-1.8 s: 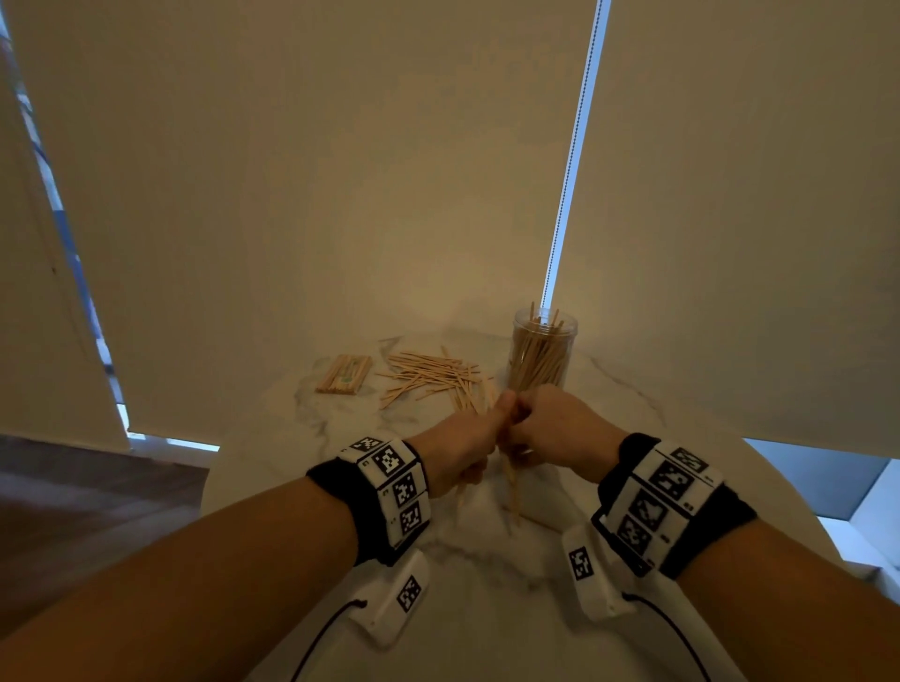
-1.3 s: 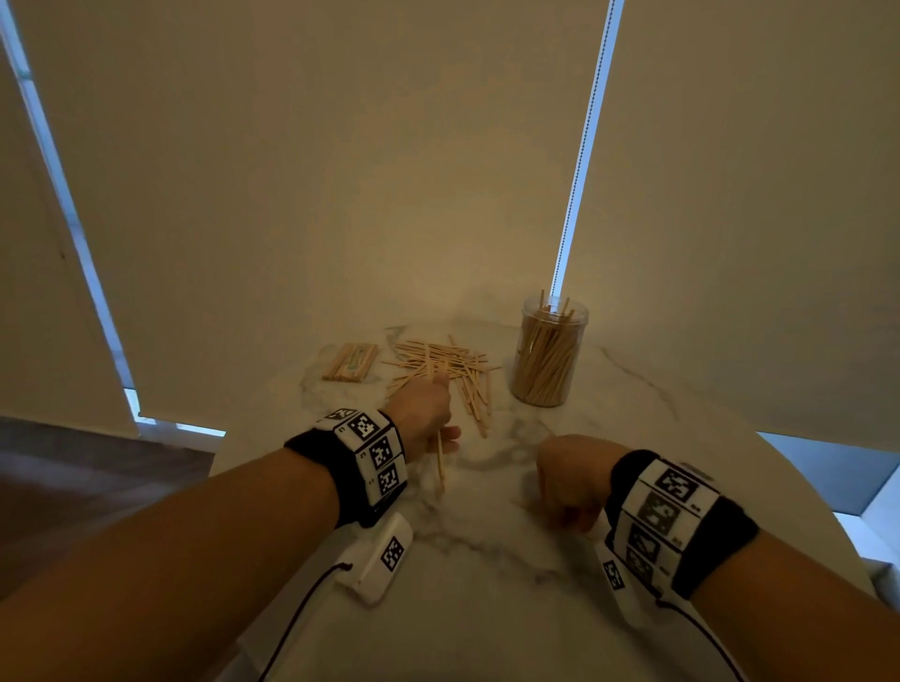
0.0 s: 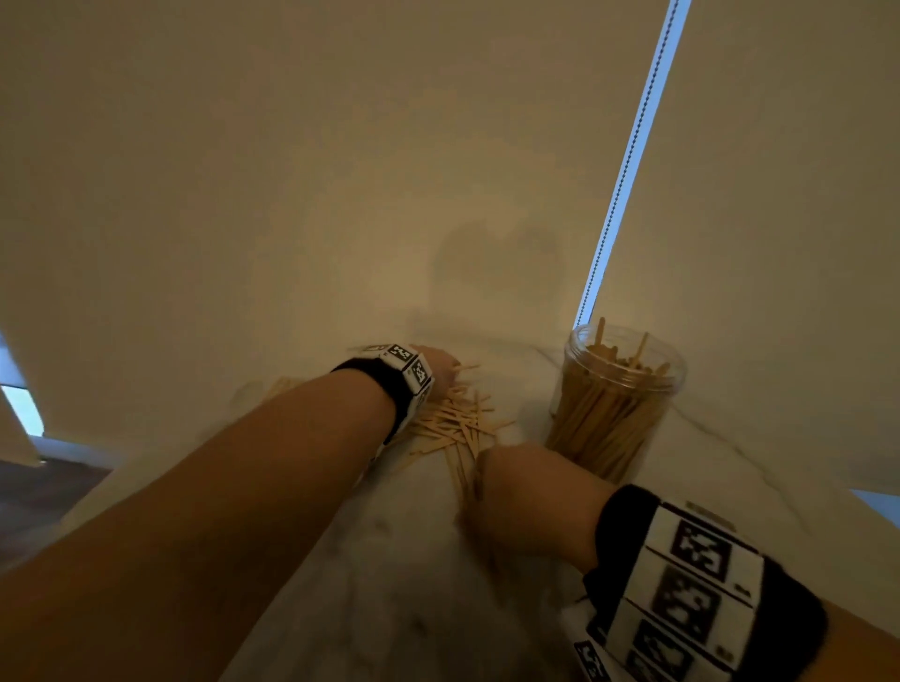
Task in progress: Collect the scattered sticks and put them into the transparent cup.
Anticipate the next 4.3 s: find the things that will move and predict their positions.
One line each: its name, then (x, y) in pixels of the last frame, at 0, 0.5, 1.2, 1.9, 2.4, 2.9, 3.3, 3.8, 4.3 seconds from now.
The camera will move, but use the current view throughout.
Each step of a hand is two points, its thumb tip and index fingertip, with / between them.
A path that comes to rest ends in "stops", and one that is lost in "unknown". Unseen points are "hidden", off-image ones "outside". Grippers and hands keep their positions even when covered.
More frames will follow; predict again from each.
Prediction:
bunch of wooden sticks: hidden hidden (465, 662) (424, 613) (432, 510) (537, 505) (474, 400) (477, 410) (521, 360)
bunch of wooden sticks: (453, 420) (453, 420) (526, 662) (534, 677) stops
left hand: (454, 378)/(447, 377) (430, 423)/(427, 409) (446, 601)/(431, 561) (457, 601)/(394, 642) (453, 509)/(469, 504) (652, 478)/(615, 546) (486, 343)/(507, 384) (469, 296)/(492, 361) (572, 298)/(554, 354)
right hand: (464, 506)/(481, 501) (507, 515)/(523, 535) outside outside outside (580, 600)/(543, 626) (500, 508)/(504, 521) (492, 526)/(480, 535) (540, 490)/(527, 482)

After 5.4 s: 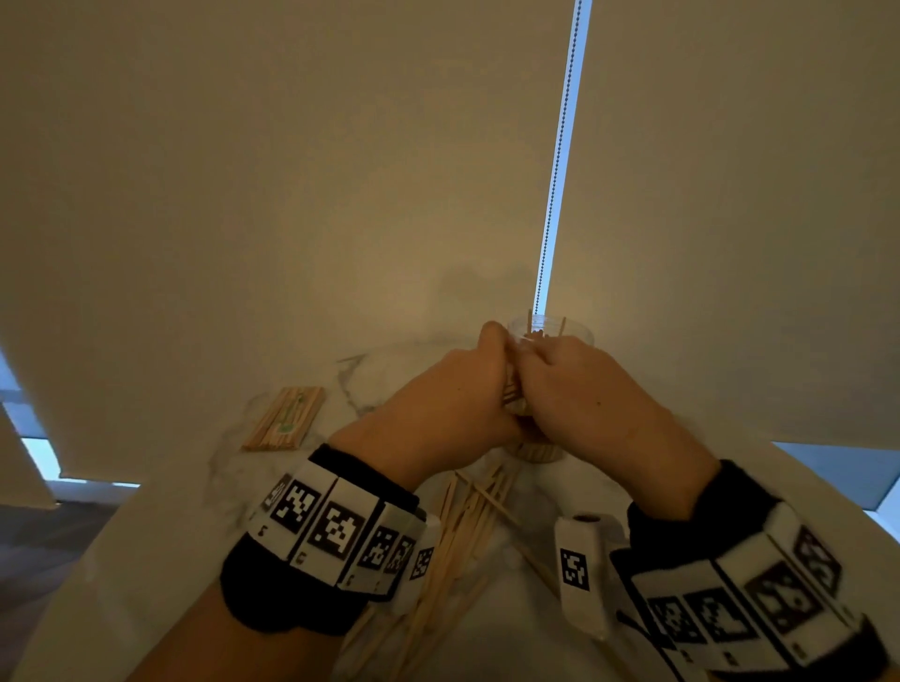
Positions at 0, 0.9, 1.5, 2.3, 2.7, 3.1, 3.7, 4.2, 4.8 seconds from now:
bunch of wooden sticks: (513, 391) (508, 350) (528, 374) (607, 316) (567, 331) (549, 330) (547, 349) hidden hidden
left hand: (553, 426)/(526, 353) (394, 236)/(457, 286) (534, 311)/(521, 389) (516, 331)/(515, 350) (593, 371)/(501, 303) (579, 377)/(516, 314) (565, 379)/(512, 315) (571, 381)/(514, 316) (572, 383)/(515, 318)
right hand: (519, 349)/(520, 387) (577, 314)/(602, 369) (554, 316)/(571, 376) (648, 267)/(662, 327) (545, 292)/(574, 282) (534, 296)/(561, 285) (539, 300)/(562, 283) (534, 322)/(536, 335) (537, 334)/(534, 340)

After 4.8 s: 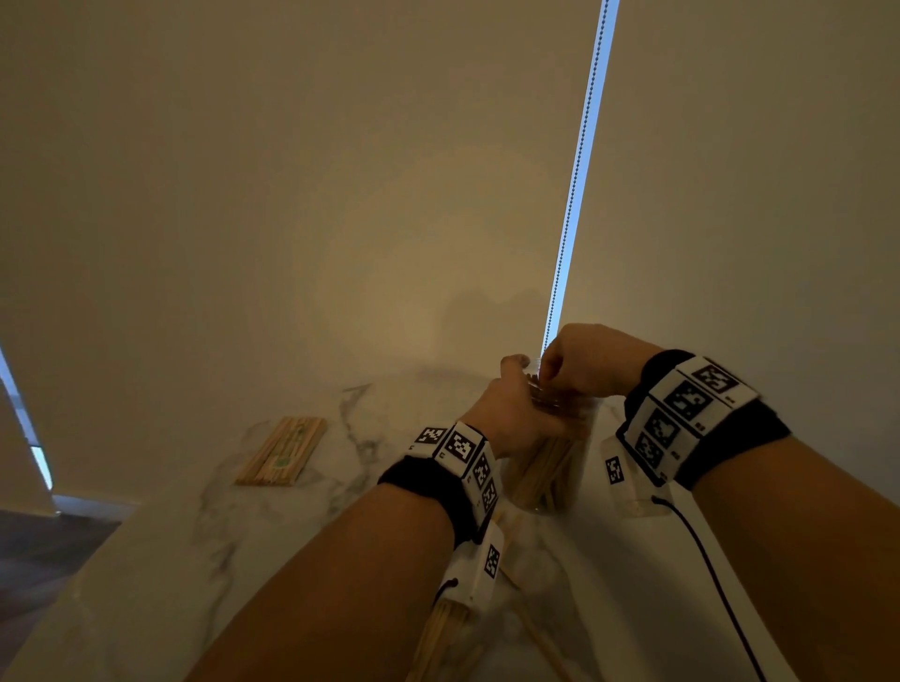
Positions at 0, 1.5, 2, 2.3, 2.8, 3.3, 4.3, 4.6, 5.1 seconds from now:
bunch of wooden sticks: (442, 630) (412, 564) (404, 540) (383, 514) (434, 471) (466, 527) (353, 519) (380, 546) (415, 540)
left hand: (580, 434)/(523, 359) (386, 609)/(356, 601) (377, 577)/(371, 553) (361, 542)/(356, 561) (467, 448)/(453, 501) (504, 527)/(495, 563) (379, 601)/(339, 585) (376, 615)/(347, 606) (444, 594)/(393, 616)
right hand: (545, 379)/(541, 385) (487, 514)/(509, 522) (503, 564)/(521, 552) (510, 563)/(545, 591) (441, 547)/(440, 572) (464, 426)/(461, 463) (571, 623)/(598, 637) (558, 637)/(590, 654) outside

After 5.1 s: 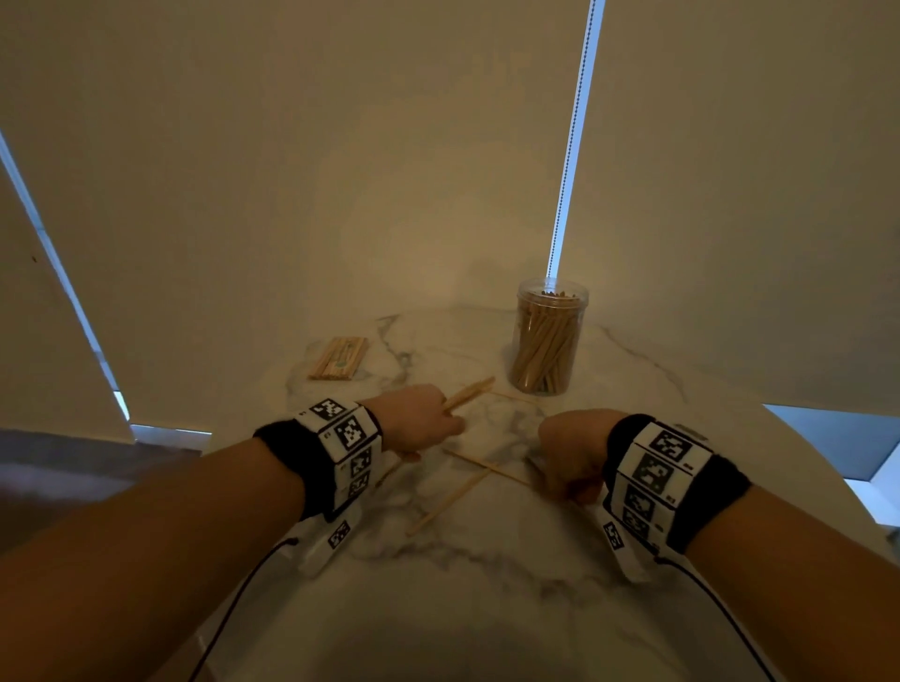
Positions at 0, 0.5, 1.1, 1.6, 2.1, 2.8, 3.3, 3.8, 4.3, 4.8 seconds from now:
bunch of wooden sticks: (447, 406) (456, 450) (460, 439) (442, 409) (415, 393) (403, 362) (419, 355) (481, 321) (494, 320) (524, 327)
left hand: (471, 424)/(437, 439) (465, 476)/(434, 480) (464, 459)/(465, 480) (471, 417)/(449, 435) (428, 400)/(414, 425) (416, 373)/(413, 389) (435, 323)/(437, 344) (514, 287)/(510, 317) (511, 284)/(533, 312) (538, 288)/(566, 307)
right hand: (556, 485)/(571, 483) (532, 430)/(551, 453) (484, 438)/(494, 451) (482, 418)/(494, 408) (488, 411)/(502, 412) (512, 380)/(524, 387) (505, 415)/(523, 417) (488, 330)/(485, 351) (531, 276)/(514, 295) (526, 266)/(530, 297)

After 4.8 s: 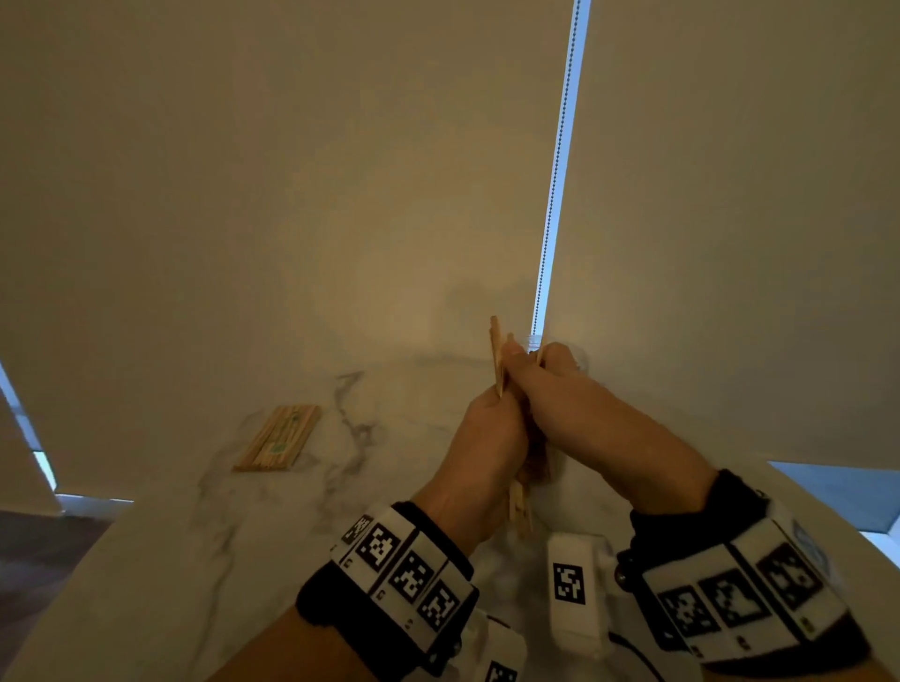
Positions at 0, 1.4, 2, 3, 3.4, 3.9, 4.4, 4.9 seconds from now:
bunch of wooden sticks: (508, 415) (473, 365) (469, 406) (492, 388) (505, 412) (490, 383) (602, 314) (548, 362)
left hand: (526, 362)/(564, 385) (460, 312)/(483, 333) (453, 331)/(478, 353) (478, 339)/(481, 382) (511, 353)/(499, 411) (464, 339)/(481, 382) (499, 373)/(477, 377) (579, 404)/(512, 331)
right hand: (508, 334)/(515, 372) (468, 400)/(471, 429) (469, 448)/(494, 461) (509, 394)/(519, 383) (501, 421)/(524, 425) (515, 342)/(540, 388) (631, 278)/(635, 323) (533, 326)/(549, 314)

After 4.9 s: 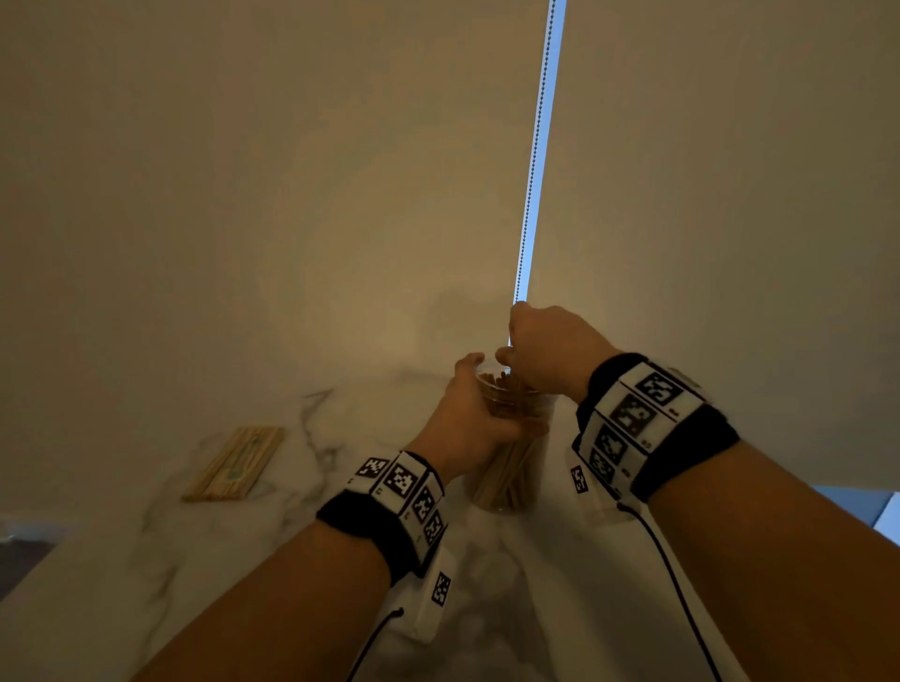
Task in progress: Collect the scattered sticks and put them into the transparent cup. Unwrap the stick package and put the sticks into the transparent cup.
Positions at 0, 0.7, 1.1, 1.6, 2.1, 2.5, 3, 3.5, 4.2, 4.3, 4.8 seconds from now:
wrapped stick package: (235, 463) (235, 463) (235, 463) (235, 463) (232, 467) (250, 477) (302, 506) (368, 489) (398, 451) (403, 436) (395, 422)
left hand: (547, 432)/(482, 352) (546, 426)/(491, 358) (542, 427)/(488, 354) (546, 432)/(489, 363) (262, 448)/(222, 452) (236, 515)/(231, 496) (307, 532)/(313, 506) (333, 404)/(351, 401) (430, 428)/(428, 422) (439, 413)/(434, 407) (438, 397)/(427, 393)
right hand: (502, 347)/(519, 334) (493, 353)/(506, 364) (499, 356)/(509, 355) (478, 358)/(489, 385) (457, 380)/(467, 409) (397, 509)/(420, 526) (400, 533)/(423, 544) (420, 512)/(420, 441) (456, 473)/(470, 486) (460, 465)/(469, 472) (443, 463)/(449, 465)

